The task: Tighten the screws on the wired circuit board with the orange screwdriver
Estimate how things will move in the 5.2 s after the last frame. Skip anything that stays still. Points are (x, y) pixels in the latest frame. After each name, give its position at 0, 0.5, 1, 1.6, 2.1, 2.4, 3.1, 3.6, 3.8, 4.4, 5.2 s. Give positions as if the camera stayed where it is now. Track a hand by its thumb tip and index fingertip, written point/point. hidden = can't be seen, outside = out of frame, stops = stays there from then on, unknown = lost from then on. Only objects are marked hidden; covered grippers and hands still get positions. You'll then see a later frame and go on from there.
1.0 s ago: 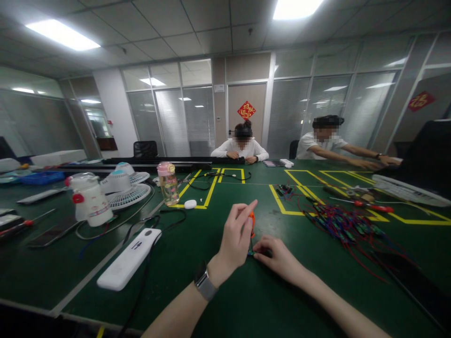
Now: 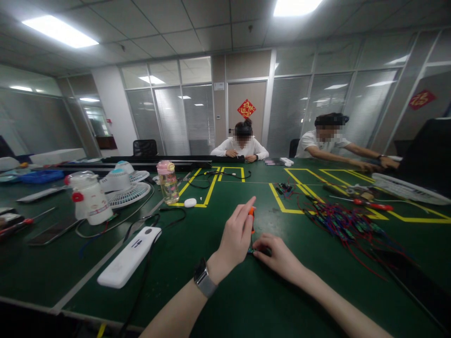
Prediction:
left hand: (249, 215)/(257, 198) (250, 216)/(257, 200) (251, 216)/(257, 203) (252, 216)/(259, 205) (248, 215)/(257, 204) (257, 219)/(259, 209) (251, 216)/(257, 200) (252, 216)/(258, 202) (254, 217)/(259, 209) (251, 216)/(259, 203) (258, 219)/(258, 212)

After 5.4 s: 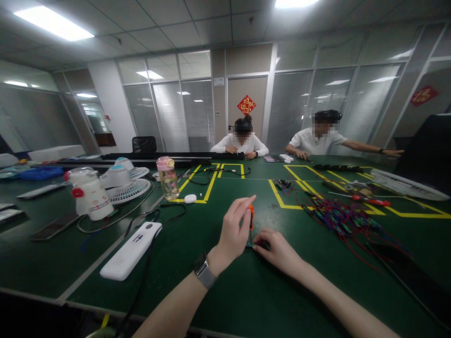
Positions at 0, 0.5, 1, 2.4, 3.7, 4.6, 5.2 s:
left hand: (248, 210)/(258, 198) (248, 211)/(257, 196) (251, 212)/(257, 195) (247, 207)/(253, 193) (251, 206)/(253, 197) (252, 211)/(254, 197) (246, 206)/(250, 190)

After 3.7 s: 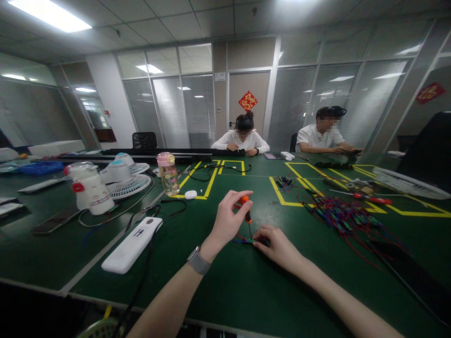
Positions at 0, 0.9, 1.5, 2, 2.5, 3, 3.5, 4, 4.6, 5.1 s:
left hand: (252, 203)/(254, 193) (253, 207)/(255, 194) (247, 203)/(251, 187) (253, 206)/(254, 194) (250, 205)/(256, 188) (254, 209)/(258, 193) (254, 208)/(263, 193) (255, 206)/(260, 196) (250, 204)/(256, 189) (255, 207)/(257, 193)

